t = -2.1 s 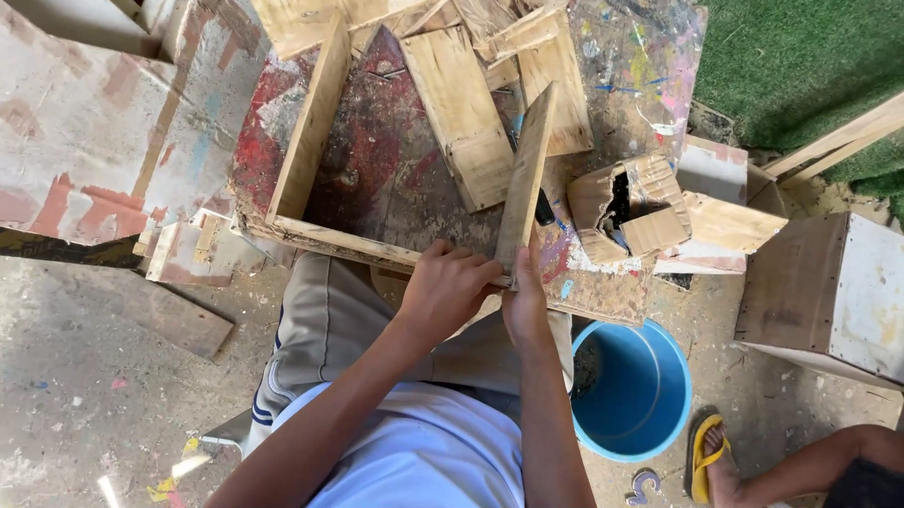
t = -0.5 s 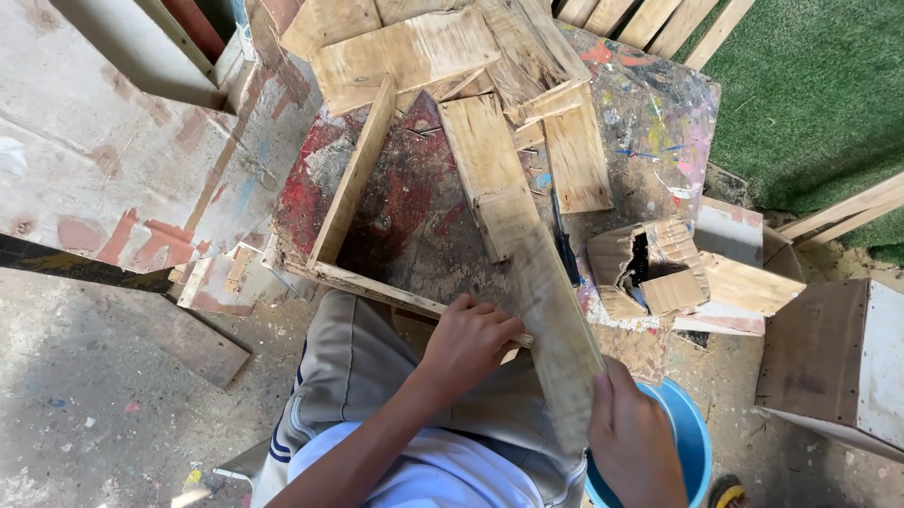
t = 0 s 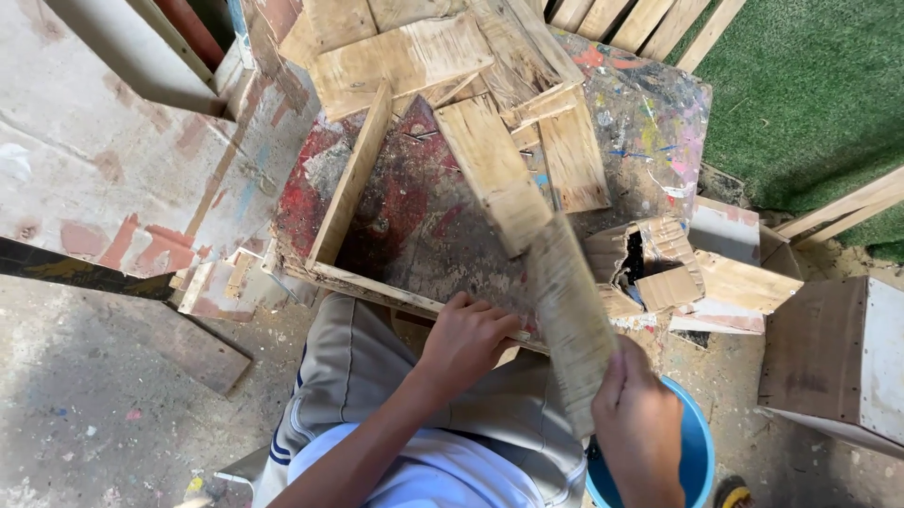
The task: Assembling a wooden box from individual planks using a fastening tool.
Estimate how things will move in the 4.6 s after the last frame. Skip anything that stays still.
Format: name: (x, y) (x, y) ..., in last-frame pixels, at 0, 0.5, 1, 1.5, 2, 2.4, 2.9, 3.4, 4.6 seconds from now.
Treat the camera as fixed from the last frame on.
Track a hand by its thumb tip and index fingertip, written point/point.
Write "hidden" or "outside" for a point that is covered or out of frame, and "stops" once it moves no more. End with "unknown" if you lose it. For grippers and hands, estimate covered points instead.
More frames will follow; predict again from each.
yellowish wooden side plank: (569, 322) (535, 279) (638, 267) (595, 317) (588, 305) (553, 225) (608, 116) (560, 240) (544, 231)
pale rectangular wooden plank: (493, 172) (506, 162) (510, 172) (510, 172) (502, 145) (466, 84) (407, 48) (422, 98) (422, 98)
wooden plank with whitish patch: (400, 59) (400, 59) (400, 59) (400, 59) (417, 64) (410, 61) (372, 69) hidden hidden
left hand: (519, 340)/(507, 336) (515, 334)/(502, 339) (518, 340)/(501, 340) (516, 336)/(503, 340) (520, 336)/(500, 341) (520, 338)/(505, 338) (521, 340)/(516, 328) (517, 327)/(516, 315) (520, 325)/(516, 313)
right hand: (616, 360)/(613, 340) (570, 325)/(576, 303) (677, 321)/(683, 311) (652, 347)/(638, 333) (646, 358)/(637, 338) (636, 285)/(621, 261) (656, 177)/(641, 168) (557, 290)/(568, 278) (554, 273)/(546, 246)

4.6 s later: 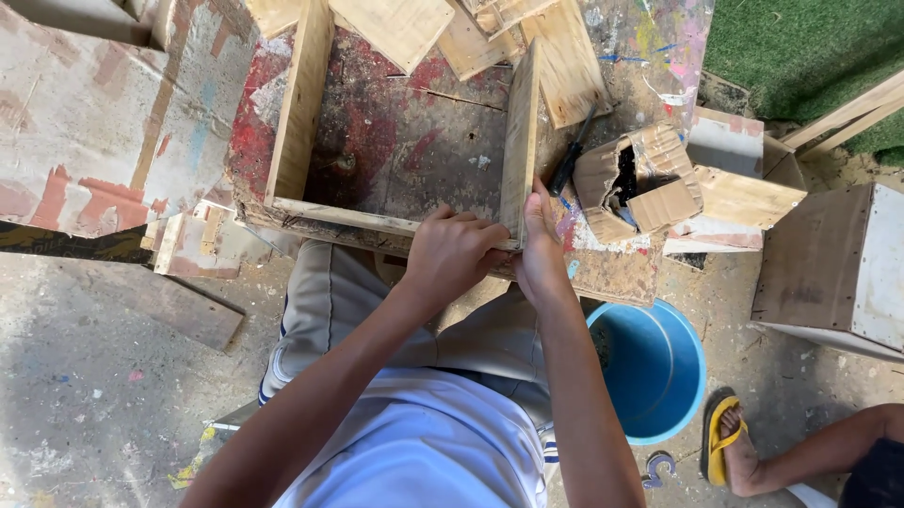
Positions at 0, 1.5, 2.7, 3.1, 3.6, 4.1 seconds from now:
yellowish wooden side plank: (520, 148) (520, 143) (526, 146) (532, 148) (538, 153) (574, 17)
L-shaped assembly of two joined planks: (360, 220) (373, 230) (369, 223) (369, 223) (365, 224) (423, 133)
left hand: (502, 257)/(497, 244) (503, 254)/(503, 242) (541, 258)/(511, 232) (531, 243)/(508, 245) (523, 236)/(499, 256) (483, 123)/(424, 157)
right hand: (533, 195)/(525, 167) (529, 198)/(532, 176) (591, 204)/(539, 168) (603, 215)/(550, 170) (541, 260)/(530, 227) (587, 120)/(609, 93)

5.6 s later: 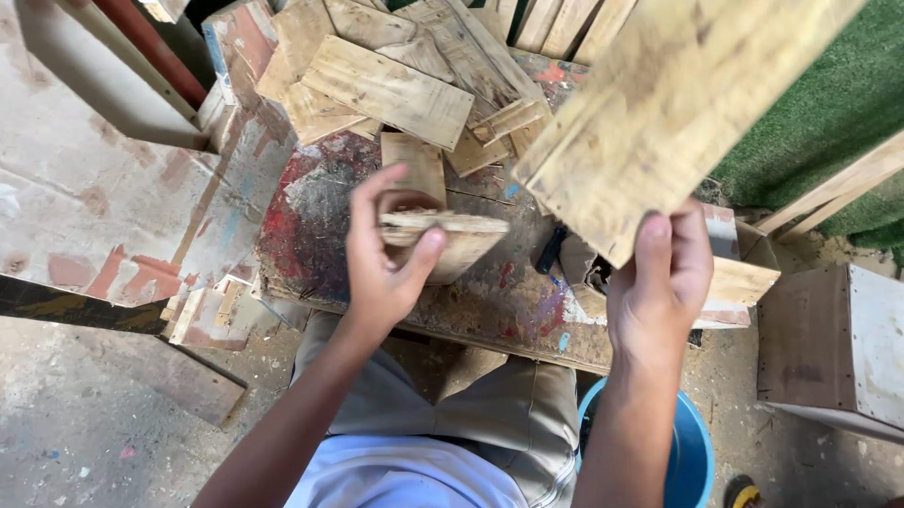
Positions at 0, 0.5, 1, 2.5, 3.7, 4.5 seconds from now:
yellowish wooden side plank: (678, 99) (683, 220) (588, 263) (491, 284) stops
L-shaped assembly of two joined planks: (445, 243) (418, 248) stops
left hand: (443, 232)/(406, 167) (482, 391)/(472, 350) (517, 337)/(530, 319) (455, 348)/(447, 321) (455, 339)/(452, 327) (448, 337)/(448, 322)
right hand: (662, 225)/(649, 199) (612, 333)/(627, 292) (539, 413)/(572, 345) (614, 261)/(611, 257) (643, 266)/(630, 259) (637, 254)/(643, 232)

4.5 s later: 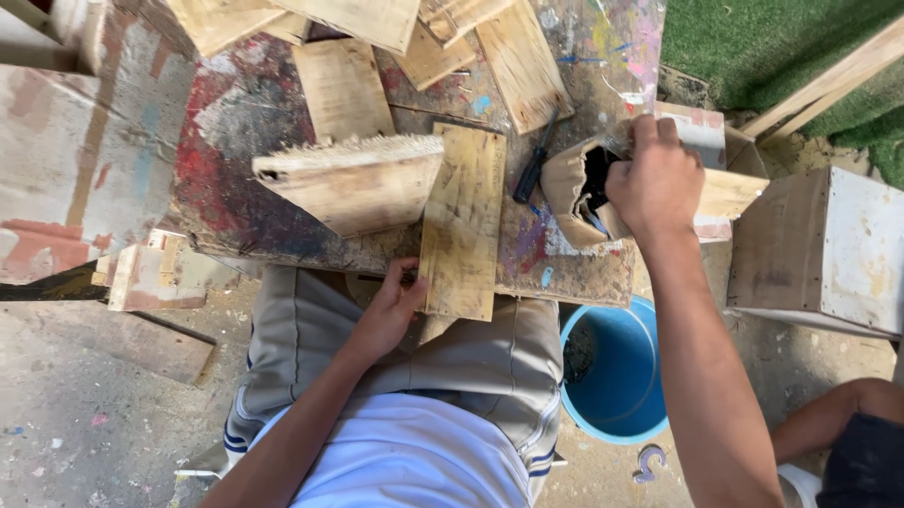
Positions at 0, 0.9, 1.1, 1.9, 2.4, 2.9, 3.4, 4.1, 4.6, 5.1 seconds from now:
yellowish wooden side plank: (463, 222) (462, 201) (460, 209) (464, 223) (464, 205) stops
small black screw: hidden hidden hidden (437, 93) (457, 179) (483, 288) (501, 286) hidden hidden (479, 280)
left hand: (419, 280)/(418, 262) (430, 275)/(421, 249) (427, 280)/(419, 250) (430, 284)/(422, 255) (433, 276)/(421, 248) (438, 288)/(432, 248) (436, 285)/(431, 244) (433, 281)/(425, 246) (432, 272)/(426, 242) (433, 281)/(427, 245)
right hand: (627, 172)/(636, 144) (480, 70)/(480, 70) (454, 100)/(465, 88) (434, 100)/(450, 95) (500, 86)/(501, 99) (489, 286)/(486, 289) (505, 284)/(502, 284) (507, 281)/(506, 284) (508, 282)/(506, 287) (483, 277)/(483, 281)

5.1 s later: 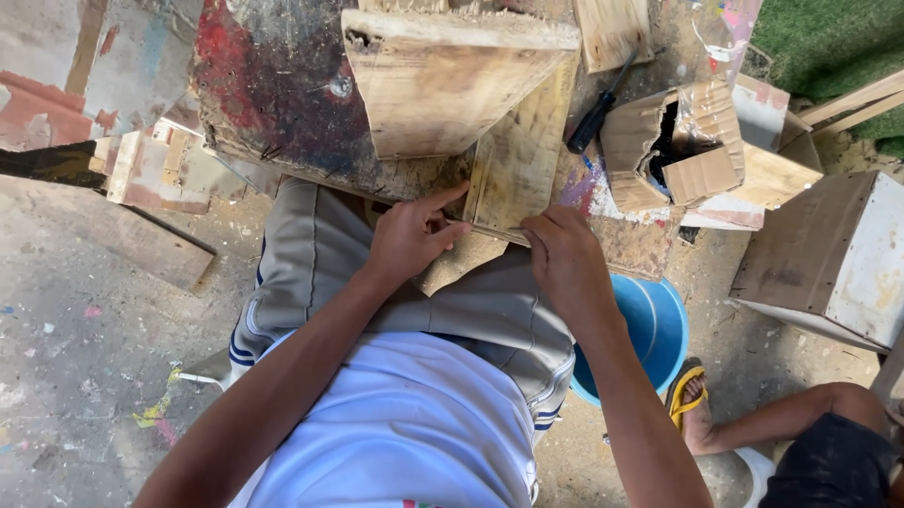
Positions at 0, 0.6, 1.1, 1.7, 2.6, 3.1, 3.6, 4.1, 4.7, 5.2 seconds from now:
yellowish wooden side plank: (524, 141) (520, 142) (524, 143) (520, 148) (525, 141) (525, 139) (525, 142) (523, 130) (524, 125) (542, 115)
black-handled screwdriver: (595, 116) (595, 116) (595, 116) (595, 108) (555, 207) (541, 210) (540, 208) (533, 217) (538, 207) (569, 210)
small black screw: (518, 231) (497, 231) (482, 230) (483, 224) (484, 221) (482, 223) (483, 223) (484, 226) (481, 222) hidden
left hand: (466, 224)/(465, 184) (463, 222)/(463, 185) (480, 234)/(476, 196) (486, 222)/(484, 221) (479, 227)/(482, 204) (480, 228)/(485, 199) (482, 228)/(486, 198) (481, 228)/(482, 207) (480, 228)/(484, 202) (456, 424)/(473, 339)
right hand: (524, 228)/(522, 233) (501, 223)/(500, 229) (504, 237)/(502, 230) (584, 163)/(585, 139) (582, 205)/(588, 176) (560, 215)/(563, 188) (560, 212)/(562, 183) (553, 215)/(532, 193) (521, 215)/(556, 195) (537, 209)/(568, 197)

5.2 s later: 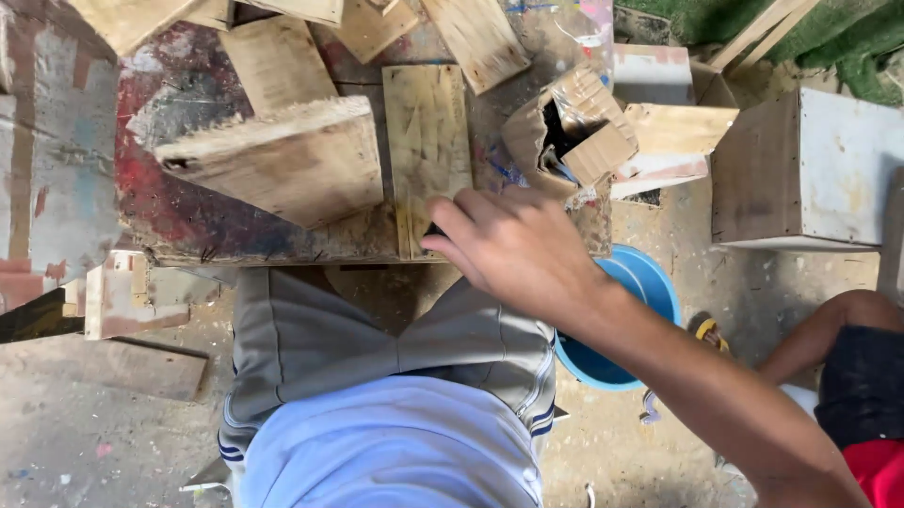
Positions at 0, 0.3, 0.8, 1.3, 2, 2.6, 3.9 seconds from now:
black-handled screwdriver: (435, 231) hidden hidden hidden (433, 227) (428, 246) (404, 253)
left hand: (393, 458)/(396, 372) outside/(409, 492) (370, 242)/(372, 216) (339, 263)/(338, 246) (361, 282)/(360, 276) (457, 393)/(459, 389) (413, 263)/(407, 244)
right hand: (423, 236)/(447, 217) (417, 242)/(444, 223) (426, 238)/(448, 219) (422, 239)/(441, 219) (422, 233)/(441, 216) (422, 256)/(434, 234) (426, 259)/(420, 243)

